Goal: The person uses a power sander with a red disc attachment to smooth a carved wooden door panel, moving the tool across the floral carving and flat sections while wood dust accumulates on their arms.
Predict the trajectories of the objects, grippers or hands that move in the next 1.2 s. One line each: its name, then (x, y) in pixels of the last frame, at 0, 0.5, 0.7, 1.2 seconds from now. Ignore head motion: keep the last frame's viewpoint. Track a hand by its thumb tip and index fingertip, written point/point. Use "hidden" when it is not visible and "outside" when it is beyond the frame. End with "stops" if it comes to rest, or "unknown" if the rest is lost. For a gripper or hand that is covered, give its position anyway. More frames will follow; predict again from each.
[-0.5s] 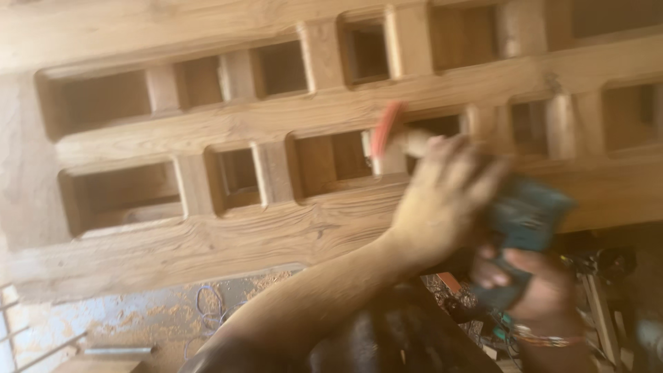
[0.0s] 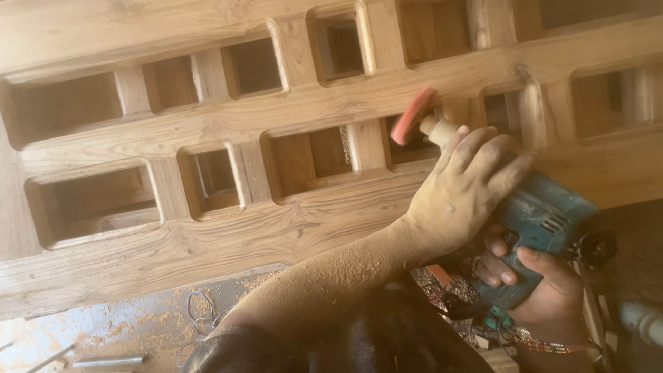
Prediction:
left hand: (496, 215)/(528, 149) (499, 200)/(540, 150) (489, 207)/(532, 155) (494, 223)/(544, 160)
right hand: (529, 251)/(506, 219) (525, 254)/(506, 224) (519, 259)/(496, 227) (527, 262)/(501, 234)

